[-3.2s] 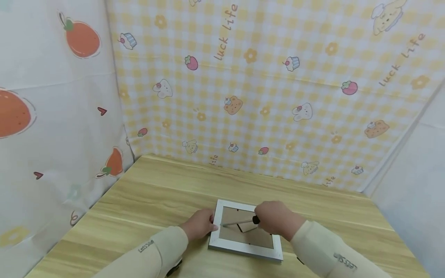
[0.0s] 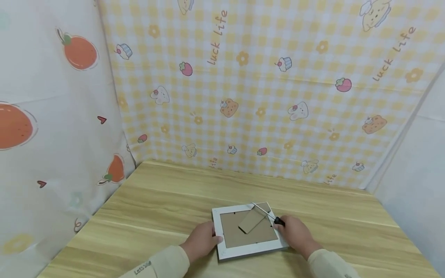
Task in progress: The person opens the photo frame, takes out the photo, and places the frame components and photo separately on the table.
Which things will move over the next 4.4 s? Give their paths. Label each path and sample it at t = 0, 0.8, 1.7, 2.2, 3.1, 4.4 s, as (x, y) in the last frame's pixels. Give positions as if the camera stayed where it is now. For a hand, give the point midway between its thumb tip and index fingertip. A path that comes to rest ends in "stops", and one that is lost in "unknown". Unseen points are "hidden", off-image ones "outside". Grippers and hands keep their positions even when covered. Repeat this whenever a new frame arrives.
black-handled screwdriver: (273, 217) (276, 228) stops
left hand: (218, 238) (209, 215) (213, 216) (211, 220) (209, 224) (210, 220)
right hand: (276, 228) (282, 242) stops

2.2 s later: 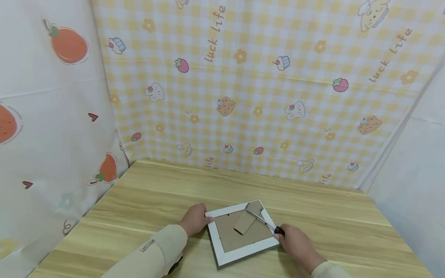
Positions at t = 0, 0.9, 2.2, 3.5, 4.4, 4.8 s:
black-handled screwdriver: (271, 226) (274, 226) (273, 227) (271, 219) (270, 217) (271, 213)
left hand: (207, 221) (205, 225) (206, 221) (206, 223) (206, 228) (204, 231)
right hand: (276, 238) (278, 238) (278, 239) (276, 231) (275, 228) (275, 226)

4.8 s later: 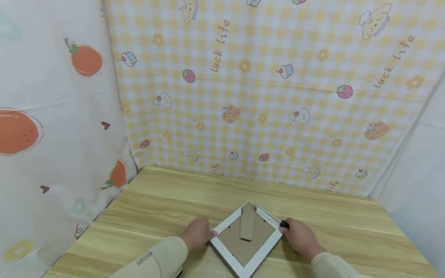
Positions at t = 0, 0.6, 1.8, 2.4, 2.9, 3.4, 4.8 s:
black-handled screwdriver: (277, 219) (271, 243) (266, 241) (267, 237) (267, 239) (266, 238) (262, 228)
left hand: (210, 236) (217, 229) (218, 239) (218, 245) (220, 233) (222, 234) (222, 236)
right hand: (282, 232) (274, 257) (268, 255) (269, 253) (269, 256) (270, 255) (267, 242)

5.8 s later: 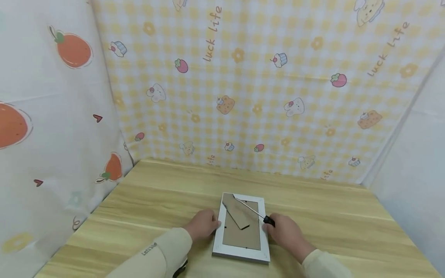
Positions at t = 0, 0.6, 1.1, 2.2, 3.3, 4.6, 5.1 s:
white photo frame: (242, 226) (242, 225) (242, 225) (242, 224) (241, 223) (239, 236) (238, 244)
black-handled screwdriver: (260, 216) (261, 229) (258, 234) (255, 231) (252, 224) hidden hidden
right hand: (266, 230) (267, 241) (266, 245) (264, 242) (262, 230) unknown

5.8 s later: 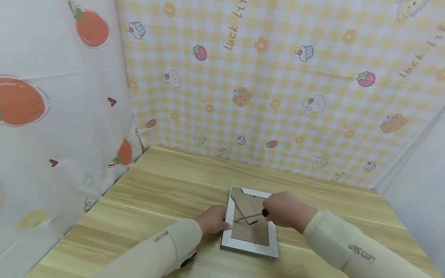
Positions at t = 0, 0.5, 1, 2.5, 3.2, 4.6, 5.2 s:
black-handled screwdriver: (259, 214) (274, 225) (276, 223) (267, 219) (269, 217) (276, 229) (275, 223)
left hand: (226, 227) (226, 227) (229, 224) (228, 223) (229, 225) (228, 215) (228, 214)
right hand: (268, 221) (281, 235) (281, 236) (271, 233) (275, 230) (281, 244) (281, 237)

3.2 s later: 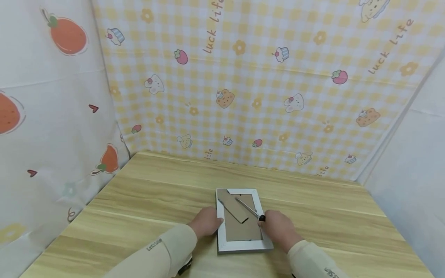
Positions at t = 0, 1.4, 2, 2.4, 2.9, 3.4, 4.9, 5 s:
black-handled screwdriver: (255, 214) (262, 226) (261, 220) (261, 217) (260, 214) (263, 213) (270, 219) (270, 219)
left hand: (216, 224) (214, 214) (215, 214) (213, 215) (214, 217) (207, 210) (205, 206) (204, 207)
right hand: (261, 226) (267, 240) (267, 233) (267, 229) (267, 225) (269, 223) (275, 231) (275, 231)

